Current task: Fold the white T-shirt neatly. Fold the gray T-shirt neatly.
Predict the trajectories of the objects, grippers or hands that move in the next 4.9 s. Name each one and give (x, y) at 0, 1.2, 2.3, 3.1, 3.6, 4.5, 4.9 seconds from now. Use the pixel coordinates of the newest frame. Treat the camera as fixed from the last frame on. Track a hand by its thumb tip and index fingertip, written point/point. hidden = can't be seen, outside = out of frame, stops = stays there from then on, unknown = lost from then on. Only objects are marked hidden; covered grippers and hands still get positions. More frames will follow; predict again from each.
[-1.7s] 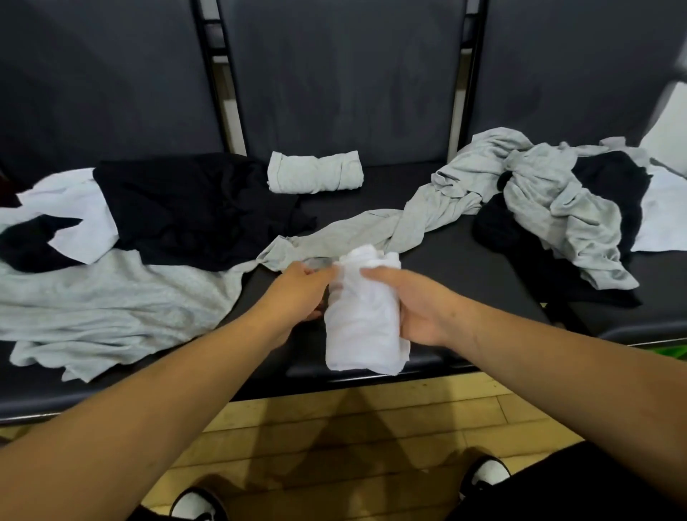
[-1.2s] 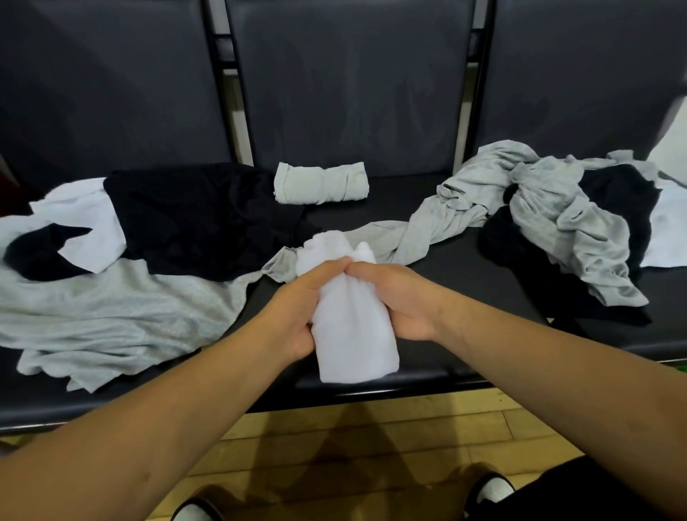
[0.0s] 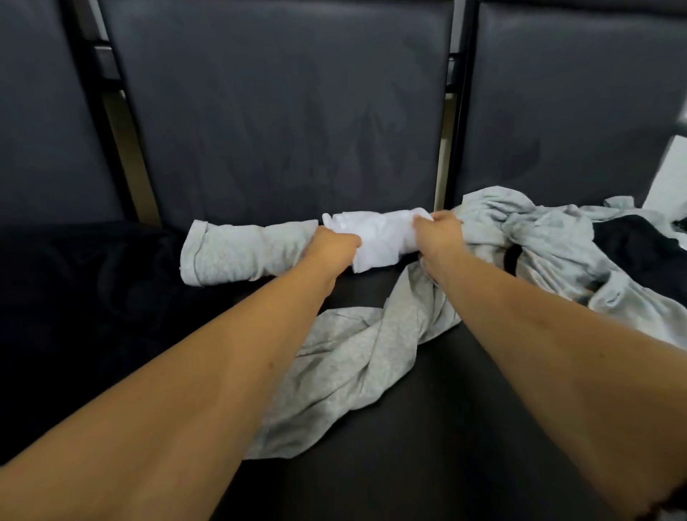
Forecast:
white T-shirt: (378, 236) (381, 251) stops
gray T-shirt: (354, 360) outside (199, 497) (148, 68) (270, 308) (253, 387) (275, 353)
left hand: (361, 237)/(338, 226) (278, 420)/(303, 377) outside/(3, 373) unknown
right hand: (420, 215)/(417, 221) (336, 355)/(374, 368) (417, 306)/(387, 303) outside outside (598, 144)/(521, 136) (559, 167)/(523, 153)

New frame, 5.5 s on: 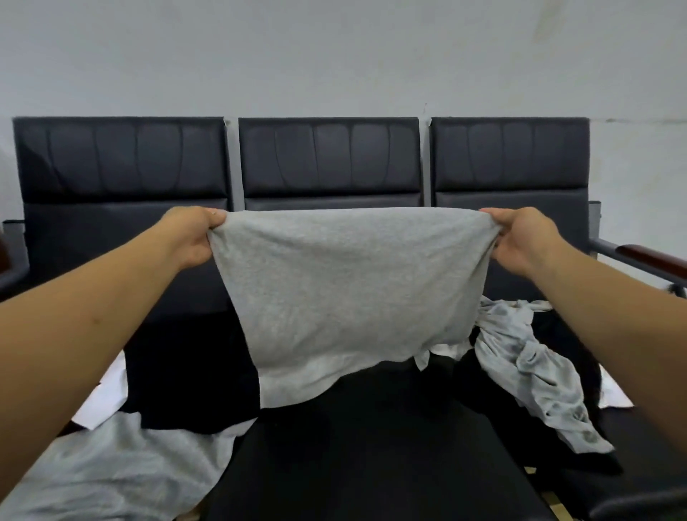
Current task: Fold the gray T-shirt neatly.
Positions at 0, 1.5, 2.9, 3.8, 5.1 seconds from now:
gray T-shirt: (352, 292) (348, 367) (348, 411) (355, 445) (337, 457)
left hand: (223, 218)/(231, 218) (217, 311)/(219, 327) (274, 367)/(257, 368) (276, 430)/(277, 442) (296, 422)/(268, 428)
right hand: (489, 221)/(477, 217) (482, 315)/(485, 315) (429, 365)/(435, 357) (344, 468)/(332, 436) (382, 440)/(379, 442)

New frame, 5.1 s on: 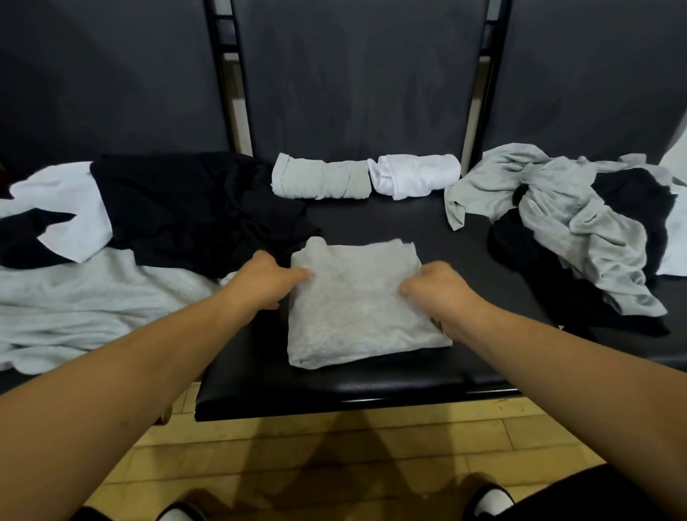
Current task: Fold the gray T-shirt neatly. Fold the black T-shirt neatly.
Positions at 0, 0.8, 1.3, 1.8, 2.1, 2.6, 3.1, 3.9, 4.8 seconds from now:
gray T-shirt: (357, 302) (328, 305) (343, 307) (305, 279) (297, 244) (319, 199) (315, 158) stops
black T-shirt: (193, 212) (193, 212) (193, 212) (193, 212) (193, 212) (193, 212) (193, 212) (201, 217) (165, 112)
left hand: (310, 267)/(279, 273) (319, 272)/(314, 269) (310, 267)/(300, 278) (298, 237)/(308, 239) (276, 199)/(289, 200) (281, 186)/(269, 181) (288, 163)/(274, 172) (168, 192)/(167, 195) (160, 108)/(169, 118)
right hand: (407, 290)/(402, 292) (329, 255)/(326, 293) (345, 302)/(331, 296) (319, 289)/(308, 286) (325, 254)/(311, 252) (359, 186)/(364, 188) (356, 139)/(355, 148) (247, 212)/(255, 210) outside

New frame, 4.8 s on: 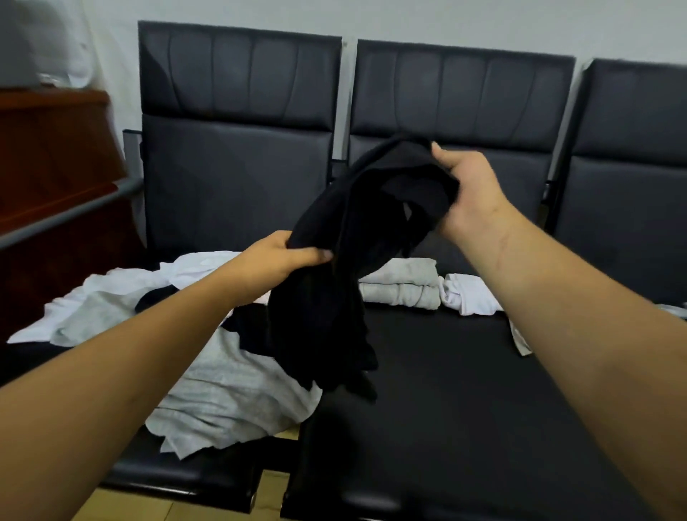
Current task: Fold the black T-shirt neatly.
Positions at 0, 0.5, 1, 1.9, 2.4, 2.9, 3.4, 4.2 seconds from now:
black T-shirt: (341, 258) (407, 397) (419, 410) (430, 415) (431, 400) (430, 400) (443, 313) (471, 408)
left hand: (334, 252)/(335, 257) (394, 328)/(400, 325) (412, 363)/(399, 364) (365, 376)/(358, 384) (347, 341)/(339, 355) (308, 308)/(328, 299) (347, 231)/(363, 223) (344, 399)/(358, 408)
right hand: (426, 151)/(403, 155) (417, 338)/(414, 354) (443, 347)/(432, 348) (463, 346)/(459, 354) (489, 320)/(494, 339) (502, 403)/(511, 395) (564, 267)/(549, 246) (568, 395)/(562, 397)

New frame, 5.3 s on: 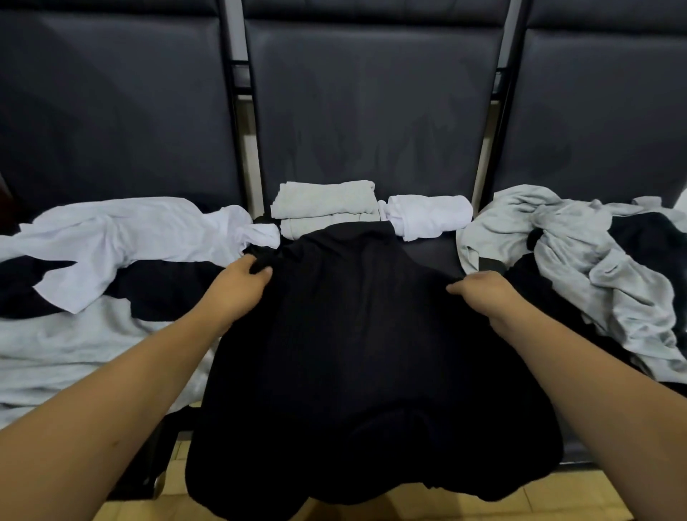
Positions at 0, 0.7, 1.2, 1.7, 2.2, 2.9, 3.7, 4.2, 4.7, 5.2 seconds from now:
black T-shirt: (370, 365) (372, 372) (390, 301) (383, 286) (403, 122) (386, 319) (382, 333) (374, 328) (368, 329) (369, 341)
left hand: (269, 264)/(272, 266) (237, 221)/(247, 216) (174, 124)/(191, 114) (208, 131)/(221, 124) outside (173, 210)/(162, 234) (238, 265)/(243, 274) (261, 273)/(237, 278) (265, 327)/(229, 344) (271, 344)/(242, 335)
right hand: (449, 288)/(453, 290) (507, 214)/(494, 210) (593, 133)/(597, 125) (585, 173)/(575, 150) outside (596, 248)/(628, 248) (524, 290)/(533, 290) (504, 284)/(510, 271) (377, 350)/(372, 316) (412, 367)/(402, 332)

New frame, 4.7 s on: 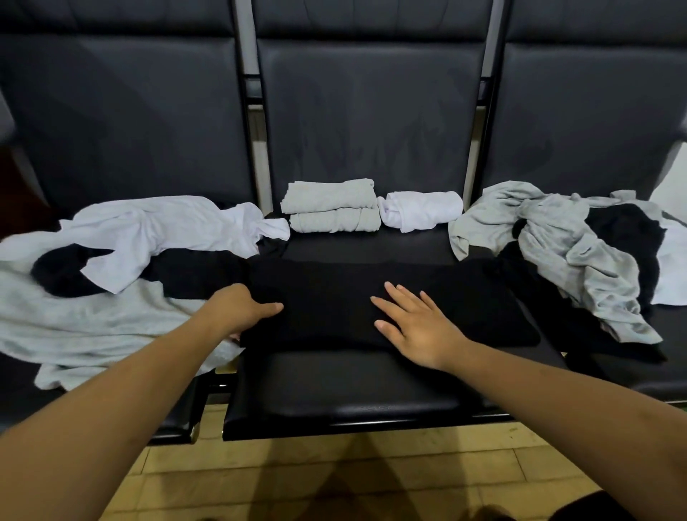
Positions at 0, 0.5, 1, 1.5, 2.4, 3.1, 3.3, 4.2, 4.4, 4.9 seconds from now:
black T-shirt: (370, 304) (372, 315) (379, 313) (341, 317) (345, 327) (348, 321) (358, 331) (325, 256) (341, 240) (423, 189)
left hand: (280, 303)/(251, 317) (287, 317)/(260, 311) (327, 301)/(320, 309) (269, 267)/(274, 270) (293, 297)/(274, 307) (339, 264)/(334, 264) (316, 286)/(309, 294) (304, 226)/(327, 230) (317, 215)/(326, 209) (391, 192)/(389, 189)
right hand: (379, 322)/(373, 295) (410, 335)/(401, 308) (396, 333)/(385, 299) (295, 316)/(290, 304) (392, 311)/(394, 311) (377, 266)/(337, 301) (349, 300)/(347, 306) (354, 264)/(338, 263) (378, 250)/(369, 243) (451, 168)/(470, 165)

